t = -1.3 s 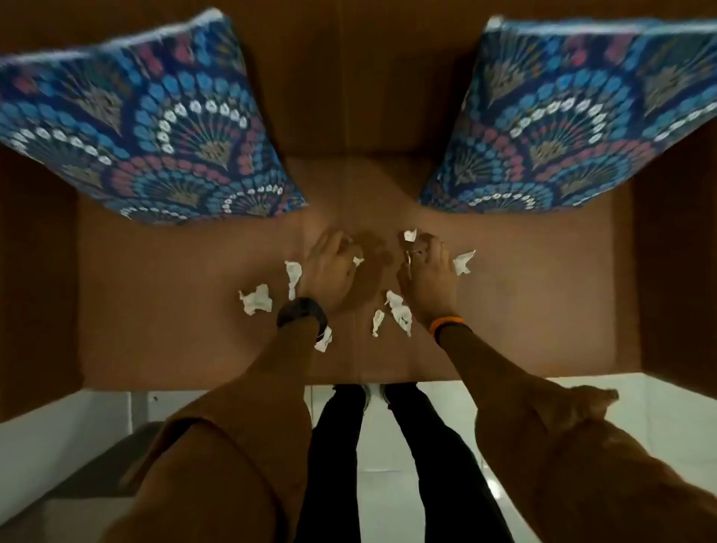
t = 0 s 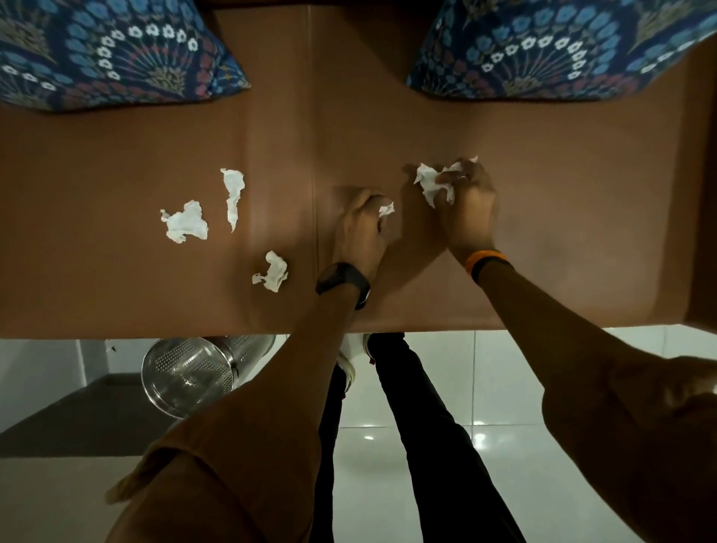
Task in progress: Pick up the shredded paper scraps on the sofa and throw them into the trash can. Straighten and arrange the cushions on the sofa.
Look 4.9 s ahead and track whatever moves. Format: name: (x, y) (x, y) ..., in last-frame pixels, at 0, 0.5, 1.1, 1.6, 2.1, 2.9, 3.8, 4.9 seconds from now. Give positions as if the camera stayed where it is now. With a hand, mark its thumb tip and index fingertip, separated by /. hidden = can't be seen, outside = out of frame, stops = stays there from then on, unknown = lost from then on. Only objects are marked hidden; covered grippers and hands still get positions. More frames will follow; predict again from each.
bunch of white paper scraps: (435, 183) (287, 274) (165, 393) hidden hidden hidden hidden hidden
wide white paper scrap: (185, 223) (185, 223) (185, 223) (185, 223) (204, 215) (178, 368) hidden hidden
long white paper scrap: (232, 193) (232, 193) (232, 193) (232, 193) (226, 182) (187, 353) hidden hidden
small white paper scrap: (272, 272) (272, 272) (272, 272) (272, 272) (236, 209) (194, 370) hidden hidden
blue floral cushion: (112, 54) (112, 54) (112, 54) (112, 54) (112, 54) hidden outside outside
left hand: (375, 217)/(384, 204) (292, 267)/(293, 255) (195, 385)/(177, 369) (167, 336)/(146, 312) (184, 218)/(195, 207) (181, 370)/(176, 362) outside (116, 122)/(0, 95)
right hand: (448, 194)/(444, 185) (314, 266)/(316, 264) (193, 386)/(190, 365) (207, 320)/(206, 307) (235, 208)/(228, 200) (189, 370)/(193, 361) outside (189, 102)/(236, 42)

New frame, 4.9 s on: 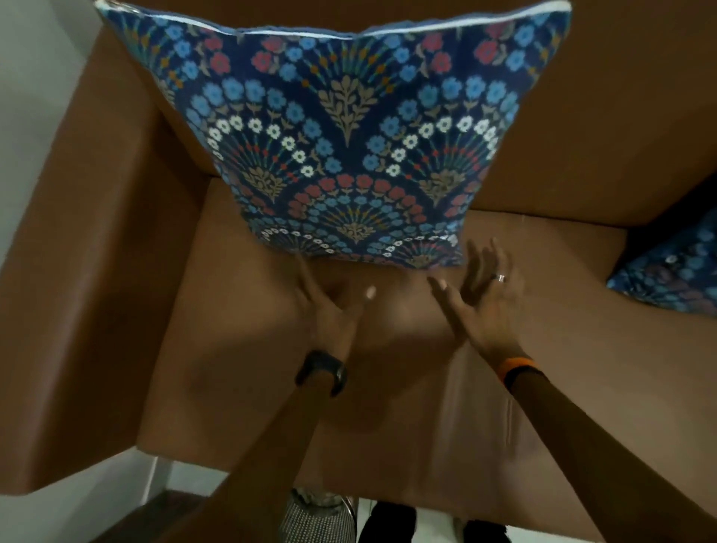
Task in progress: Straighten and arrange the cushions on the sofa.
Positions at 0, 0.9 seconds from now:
blue floral cushion: (674, 263) outside
left hand: (375, 286)/(294, 254) outside
right hand: (441, 280)/(490, 243) outside

